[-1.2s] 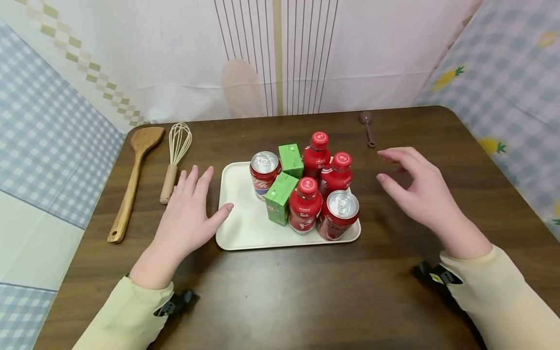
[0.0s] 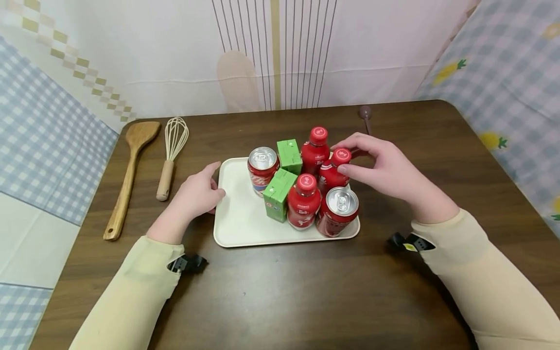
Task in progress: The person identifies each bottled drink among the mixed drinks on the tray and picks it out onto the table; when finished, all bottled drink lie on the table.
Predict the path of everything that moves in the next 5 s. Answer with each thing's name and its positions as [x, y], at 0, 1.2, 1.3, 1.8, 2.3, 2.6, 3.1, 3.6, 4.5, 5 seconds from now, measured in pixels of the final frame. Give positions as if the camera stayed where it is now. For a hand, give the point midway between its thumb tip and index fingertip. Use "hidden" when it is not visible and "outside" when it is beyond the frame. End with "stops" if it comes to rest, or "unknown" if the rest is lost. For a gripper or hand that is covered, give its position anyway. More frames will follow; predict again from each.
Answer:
red plastic drink bottle: [334, 172] [333, 171] [334, 171] [335, 171] [334, 171] [334, 171] [333, 171] [334, 171] [357, 153] [366, 142]
right hand: [339, 161] [338, 161] [338, 161] [339, 160] [339, 164] [339, 163] [337, 165] [338, 167] [366, 136] [375, 126]

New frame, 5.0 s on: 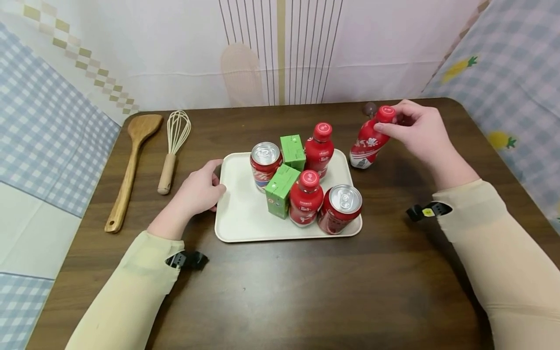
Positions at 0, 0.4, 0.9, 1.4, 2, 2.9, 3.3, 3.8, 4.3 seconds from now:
right hand: [381, 123] [381, 123] [382, 121] [364, 119] [323, 134] stops

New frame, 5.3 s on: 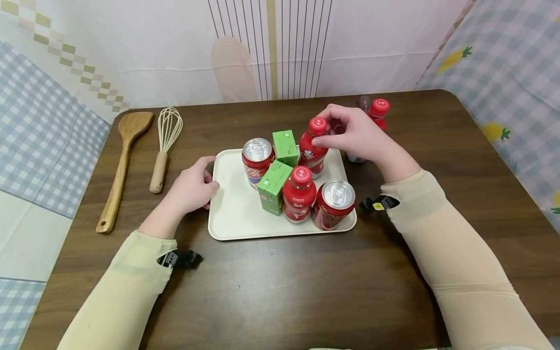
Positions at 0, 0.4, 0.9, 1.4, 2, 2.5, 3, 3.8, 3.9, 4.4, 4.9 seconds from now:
red plastic drink bottle: [313, 147] [313, 148] [315, 147] [315, 147] [315, 149] [336, 141] [380, 156] [380, 164] stops
right hand: [316, 134] [316, 132] [318, 132] [318, 133] [317, 135] [345, 125] [388, 138] [389, 149] [390, 148] [397, 142] [361, 169]

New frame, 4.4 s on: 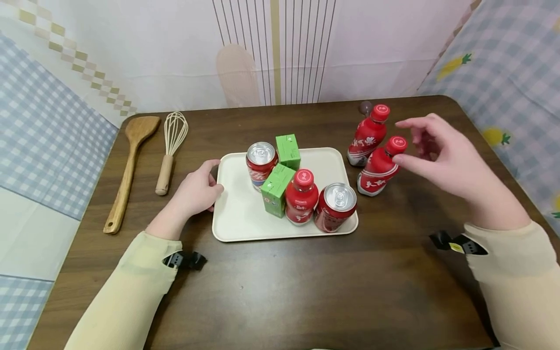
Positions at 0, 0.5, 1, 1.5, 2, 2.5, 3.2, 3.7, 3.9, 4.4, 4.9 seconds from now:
red plastic drink bottle: [301, 197] [301, 197] [301, 197] [301, 197] [300, 198] [300, 200] [301, 200] [301, 199] [302, 201] [309, 217] [385, 242]
right hand: [397, 146] [361, 172] [309, 180] [303, 185] [302, 187] [302, 187] [300, 193] [301, 193] [301, 194] [316, 215] [390, 238]

